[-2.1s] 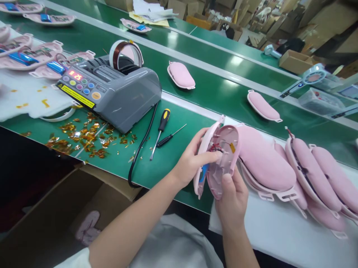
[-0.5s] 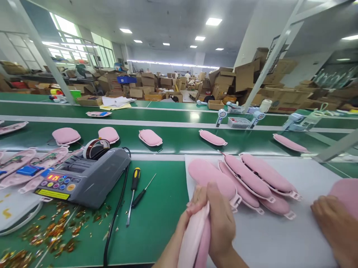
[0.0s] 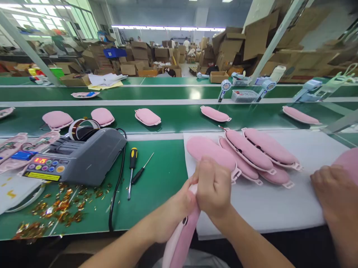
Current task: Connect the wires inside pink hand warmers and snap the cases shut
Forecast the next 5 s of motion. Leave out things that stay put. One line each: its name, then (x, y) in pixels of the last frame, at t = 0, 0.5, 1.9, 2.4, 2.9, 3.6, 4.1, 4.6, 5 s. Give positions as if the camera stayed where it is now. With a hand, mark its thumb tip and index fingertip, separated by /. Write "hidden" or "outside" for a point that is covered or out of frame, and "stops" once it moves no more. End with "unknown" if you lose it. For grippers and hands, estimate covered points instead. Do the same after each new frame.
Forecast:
pink hand warmer: (183, 232) (203, 207) (202, 209) (194, 194) (186, 116) (183, 129) stops
pink hand warmer: (148, 117) (148, 117) (148, 117) (148, 117) (160, 117) (177, 209) (194, 210) (188, 214) (184, 212)
right hand: (205, 160)/(195, 190) (220, 202)/(219, 198) (210, 213)/(208, 204) (218, 183)/(212, 174) (185, 109)/(188, 110) (188, 222)/(196, 185) unknown

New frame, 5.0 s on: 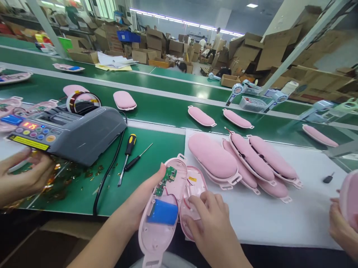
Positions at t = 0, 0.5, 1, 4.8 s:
pink hand warmer: (175, 206) (174, 204) (170, 201) (180, 199)
left hand: (171, 167)/(191, 181) (168, 166)/(185, 183) (168, 174)/(177, 161) unknown
right hand: (192, 211)/(188, 205) (187, 181)/(184, 181) (178, 179)/(176, 184) (180, 173)/(179, 184)

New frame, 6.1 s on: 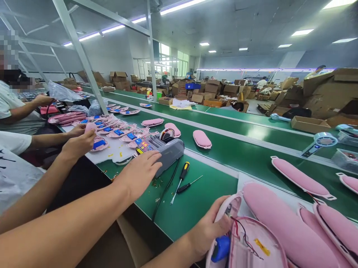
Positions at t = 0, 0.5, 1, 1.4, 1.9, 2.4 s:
pink hand warmer: (241, 238) (234, 227) (244, 233) (243, 226) (238, 225) (241, 223)
left hand: (232, 217)/(237, 198) (225, 188)/(227, 186) (237, 207)/(234, 201) (235, 204)/(231, 190) (234, 210)/(232, 186) (230, 211)/(230, 183)

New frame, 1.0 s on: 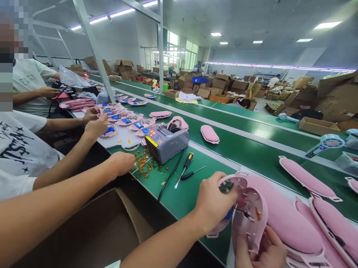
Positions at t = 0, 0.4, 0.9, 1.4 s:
pink hand warmer: (241, 212) (240, 207) (236, 206) (239, 205)
left hand: (237, 190)/(235, 186) (236, 188)/(233, 177) (234, 193)/(233, 173) (230, 194)/(231, 171)
right hand: (238, 223)/(251, 218) (232, 223)/(242, 215) (260, 224)/(257, 208) (249, 216)/(251, 200)

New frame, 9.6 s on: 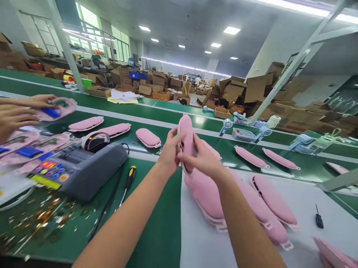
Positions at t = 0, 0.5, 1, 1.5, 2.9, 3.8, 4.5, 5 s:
pink hand warmer: (186, 143) (169, 241) (167, 245) (165, 247) (168, 252) (174, 250) stops
small black screwdriver: (136, 193) (136, 193) (136, 193) (136, 193) (138, 198) (198, 238) hidden hidden
left hand: (185, 134)/(182, 131) (151, 211)/(177, 221) (163, 204)/(182, 222) (169, 208)/(185, 229) (163, 220)/(186, 218) (169, 207)/(190, 217) (166, 207)/(188, 215) (167, 208)/(181, 217)
right hand: (179, 153)/(183, 136) (195, 242)/(191, 225) (205, 250)/(194, 233) (197, 236)/(186, 223) (135, 197)/(134, 192) (192, 238)/(194, 235) unknown

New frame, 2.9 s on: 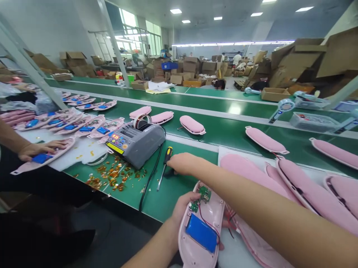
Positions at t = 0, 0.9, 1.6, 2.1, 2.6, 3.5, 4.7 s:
pink hand warmer: (204, 223) (218, 209) (217, 210) (217, 211) (203, 213) (213, 209) (212, 212)
small black screwdriver: (175, 172) (241, 220) hidden hidden (178, 169) stops
left hand: (201, 193)/(225, 198) (207, 184)/(230, 199) (203, 184)/(226, 196) (203, 184)/(219, 197) (203, 188)/(221, 204) (208, 188)/(225, 205) (211, 191)/(220, 194)
right hand: (173, 170)/(172, 165) (234, 217)/(237, 215) unknown

